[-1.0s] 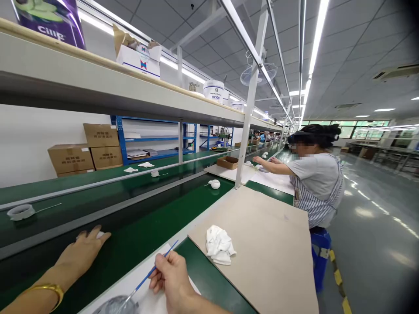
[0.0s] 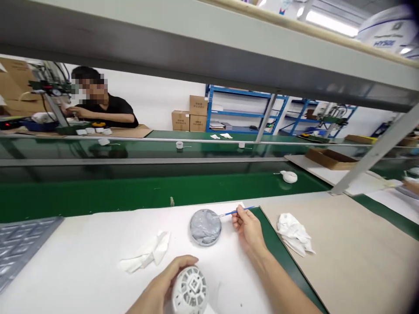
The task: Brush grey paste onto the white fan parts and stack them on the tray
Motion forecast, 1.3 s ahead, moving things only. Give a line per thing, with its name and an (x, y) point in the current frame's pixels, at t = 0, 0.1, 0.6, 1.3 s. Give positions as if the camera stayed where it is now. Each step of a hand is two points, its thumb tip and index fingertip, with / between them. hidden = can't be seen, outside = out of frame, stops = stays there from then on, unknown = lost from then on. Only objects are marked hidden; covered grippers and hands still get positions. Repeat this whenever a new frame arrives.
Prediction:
blue paste brush: (236, 211) (235, 212) (224, 229) (217, 240)
round white fan part: (196, 258) (194, 287) (183, 274) (178, 274)
right hand: (238, 205)/(238, 211) (237, 206)/(238, 212) (228, 220)/(226, 226) (222, 231)/(218, 236)

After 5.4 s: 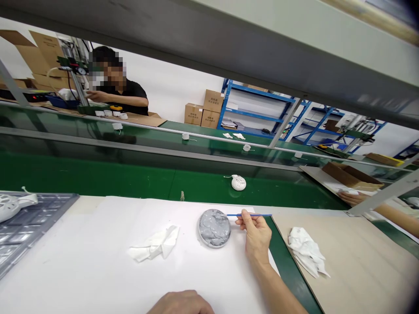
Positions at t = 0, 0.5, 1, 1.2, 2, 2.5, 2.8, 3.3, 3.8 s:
blue paste brush: (245, 215) (246, 215) (252, 215) (251, 214) (250, 215) (245, 222) (233, 238) (223, 249) (222, 250)
round white fan part: (238, 182) (238, 182) (238, 182) (238, 182) (197, 169) (189, 285) (182, 281) (176, 276) (175, 278)
right hand: (244, 210)/(244, 214) (244, 210)/(246, 215) (252, 209)/(252, 214) (254, 210)/(252, 215) (252, 210)/(249, 213) (249, 219)/(247, 223) (240, 233)/(238, 236) (229, 242)/(225, 248) (227, 244)/(224, 249)

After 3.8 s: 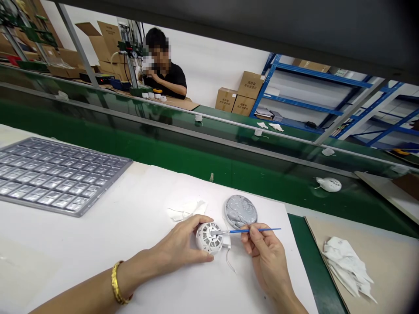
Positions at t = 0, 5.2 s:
blue paste brush: (247, 231) (276, 208)
left hand: (209, 258)/(213, 227) (232, 201)/(239, 200)
right hand: (253, 227)/(249, 230) (280, 202)/(275, 208)

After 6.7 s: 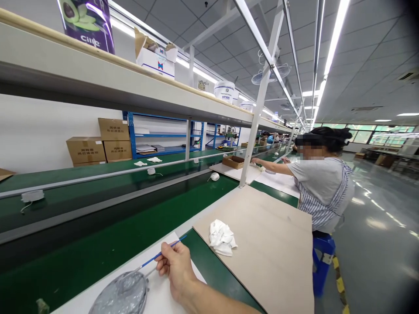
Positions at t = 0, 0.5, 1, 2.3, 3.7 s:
blue paste brush: (161, 254) (162, 255) (160, 265) outside outside
right hand: (163, 240)/(164, 251) (163, 243)/(164, 253) (159, 258)/(166, 261) outside (143, 312)/(145, 310)

